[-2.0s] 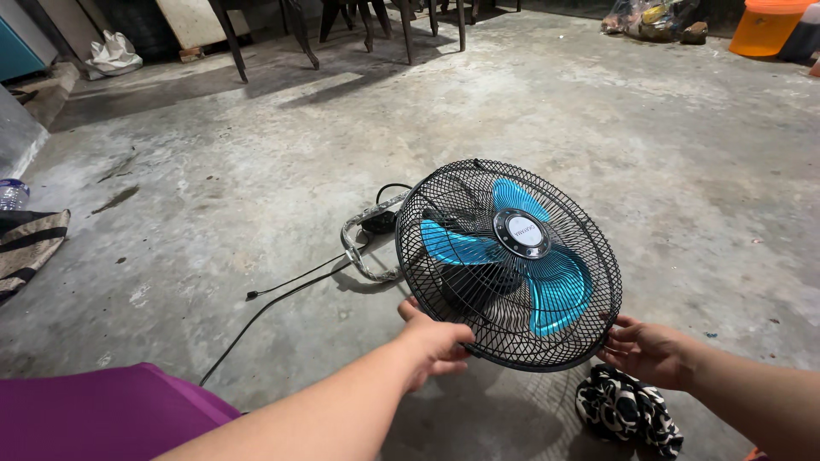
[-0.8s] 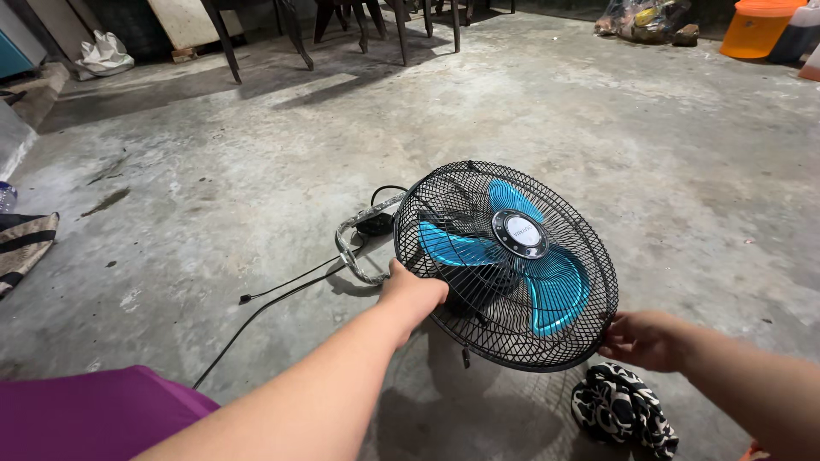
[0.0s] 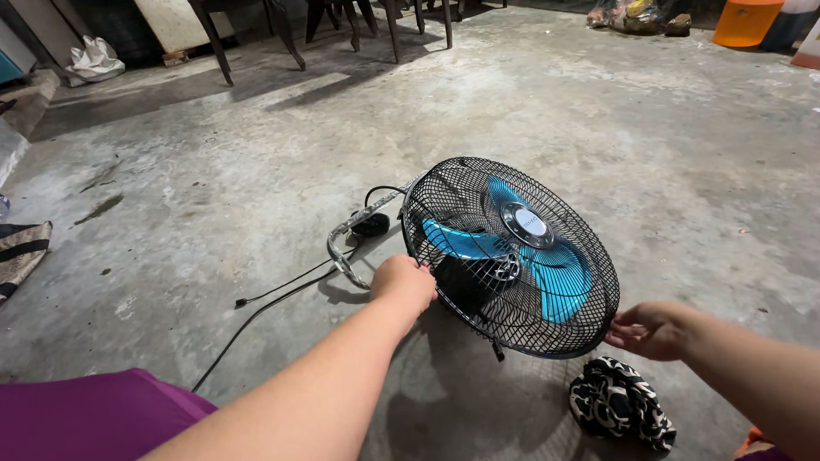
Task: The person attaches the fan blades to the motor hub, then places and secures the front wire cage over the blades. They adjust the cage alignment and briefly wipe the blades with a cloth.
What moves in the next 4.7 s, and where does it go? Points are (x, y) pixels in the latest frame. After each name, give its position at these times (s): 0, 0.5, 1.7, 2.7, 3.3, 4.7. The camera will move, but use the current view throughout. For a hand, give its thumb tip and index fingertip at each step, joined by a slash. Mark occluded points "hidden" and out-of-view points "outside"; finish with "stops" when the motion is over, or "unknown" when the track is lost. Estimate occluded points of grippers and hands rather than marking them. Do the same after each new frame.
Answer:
black wire front cage: (515, 250) (517, 249) (516, 253) (519, 249) (509, 258) (502, 261)
left hand: (425, 268)/(428, 286) (426, 269)/(426, 284) (392, 211)/(401, 217) (413, 208)/(407, 220) (393, 227)/(393, 220) (382, 234)/(386, 235)
right hand: (618, 317)/(612, 319) (615, 321)/(609, 322) (603, 329)/(596, 327) (616, 321)/(609, 320) (617, 311)/(609, 314) (613, 233)/(598, 256)

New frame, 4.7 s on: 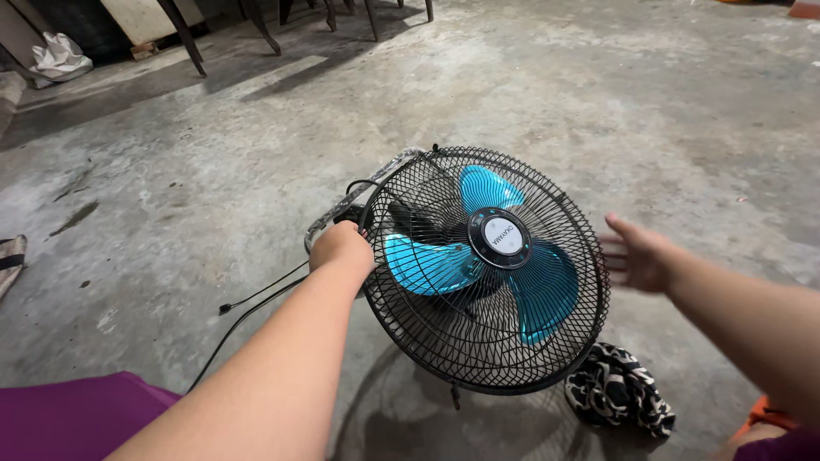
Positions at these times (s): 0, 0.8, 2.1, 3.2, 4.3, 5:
black wire front cage: (487, 261) (497, 279) (508, 226) (343, 169) (343, 178) (313, 185)
fan body with blue blades: (470, 265) (472, 276) (473, 268) (486, 258) (483, 264) (489, 259)
left hand: (355, 242)/(360, 242) (365, 253)/(374, 235) (350, 208)/(363, 197) (224, 234)/(245, 229) (234, 242)/(243, 231) (206, 260)/(213, 243)
right hand: (605, 218)/(591, 243) (595, 222)/(591, 224) (616, 133)/(596, 168) (599, 252)/(600, 258) (569, 359)/(565, 363) (619, 314)/(601, 313)

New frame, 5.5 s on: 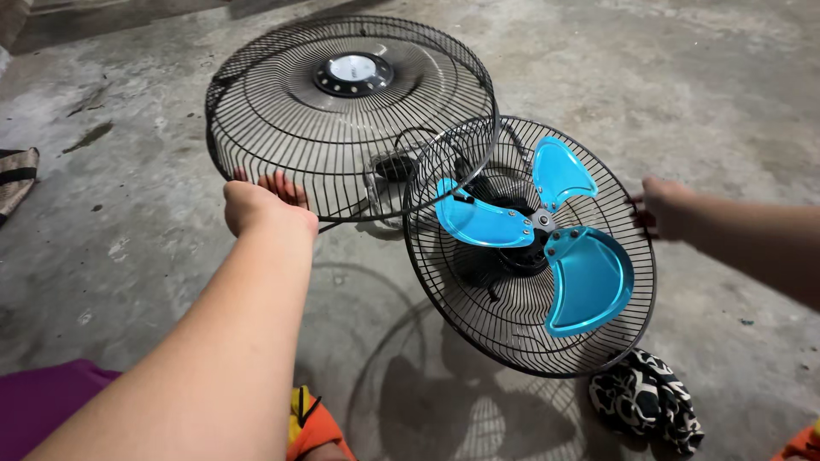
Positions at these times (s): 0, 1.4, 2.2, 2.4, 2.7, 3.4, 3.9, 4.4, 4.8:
black wire front cage: (352, 111) (306, 80) (378, 79) (390, 90) (413, 102) (442, 118) (493, 95) (548, 165) (576, 237)
left hand: (244, 194)/(240, 167) (209, 187)/(210, 167) (268, 182)/(266, 163) (280, 184)/(277, 169) (301, 183)/(303, 172) (321, 182)/(326, 170) (333, 151)/(333, 157) (392, 113)/(401, 119) (461, 139)/(472, 153)
right hand: (645, 182)/(627, 204) (423, 249)/(408, 221) (641, 303)/(640, 307) (647, 303)/(644, 306) (653, 317)/(639, 316) (650, 284)/(640, 279) (721, 120)/(673, 130) (688, 258)/(670, 242) (650, 360)/(650, 352)

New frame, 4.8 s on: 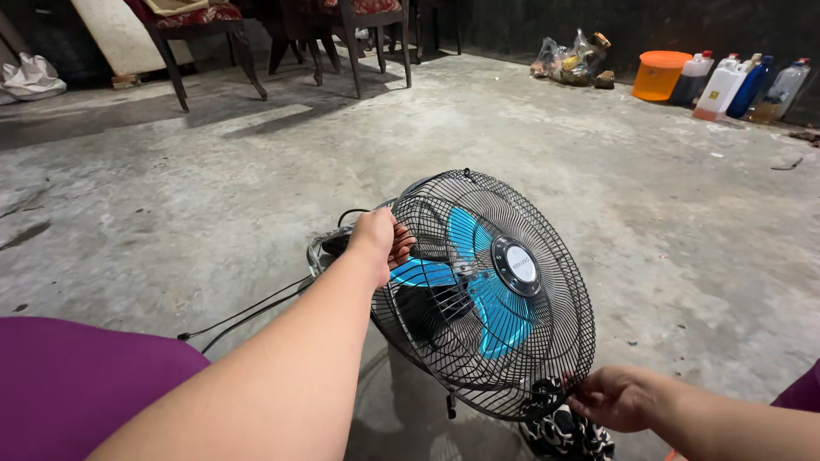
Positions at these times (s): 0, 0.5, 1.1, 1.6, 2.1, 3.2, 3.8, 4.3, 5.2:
black wire front cage: (492, 288) (473, 297) (468, 293) (464, 293) (465, 292) (468, 305) (473, 303) (470, 299) (474, 292)
left hand: (391, 220)/(400, 230) (368, 232)/(373, 240) (361, 236)/(367, 226) (354, 248)/(357, 235) (355, 247)/(351, 247) (362, 254)/(362, 255) stops
right hand: (576, 389)/(573, 381) (559, 389)/(557, 388) (558, 379)/(554, 383) (555, 378)/(551, 381) (556, 375)/(551, 378) (563, 306)/(557, 317) (545, 277)/(538, 287) (576, 318)/(565, 345) (563, 373)/(554, 368)

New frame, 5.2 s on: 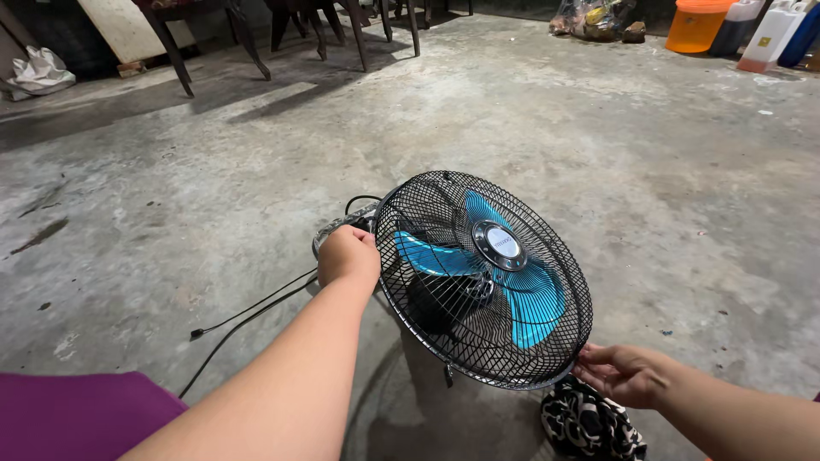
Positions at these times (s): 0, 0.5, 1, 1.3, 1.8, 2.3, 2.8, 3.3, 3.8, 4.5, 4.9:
left hand: (370, 236)/(366, 242) (372, 239)/(372, 244) (369, 249)/(369, 233) (365, 265)/(372, 254) (355, 280)/(355, 263) (353, 282)/(354, 266) (353, 276)/(355, 269) (356, 272)/(360, 261) (357, 271)/(359, 266) (356, 272)/(357, 269) (356, 275)/(355, 273)
right hand: (585, 352)/(576, 347) (589, 347)/(582, 348) (585, 346)/(579, 347) (588, 346)/(580, 347) (589, 348)/(580, 349) (589, 338)/(577, 343) (588, 332)/(580, 332) (583, 329)/(582, 336) (578, 299)/(585, 295) (552, 221)/(561, 240) (566, 216)/(563, 231)

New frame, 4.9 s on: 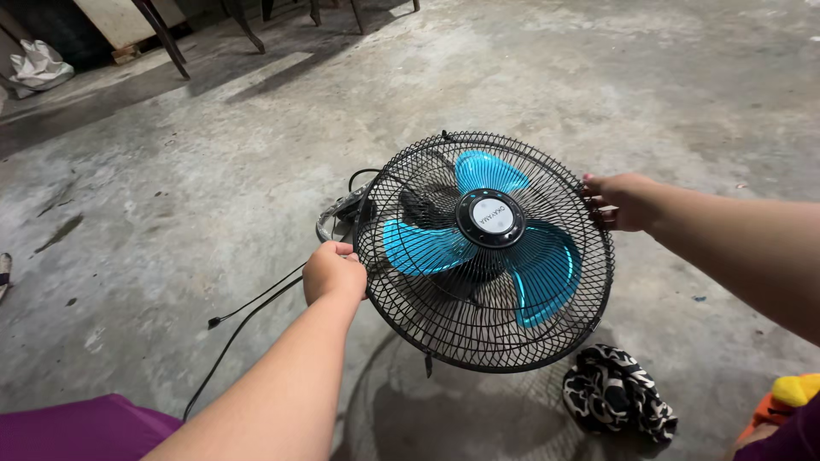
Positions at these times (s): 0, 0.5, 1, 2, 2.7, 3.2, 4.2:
right hand: (581, 178)/(578, 196) (581, 182)/(581, 189) (592, 176)/(585, 178) (574, 173)/(578, 180) (581, 176)/(567, 182) (574, 168)/(569, 175) (532, 149)/(547, 162)

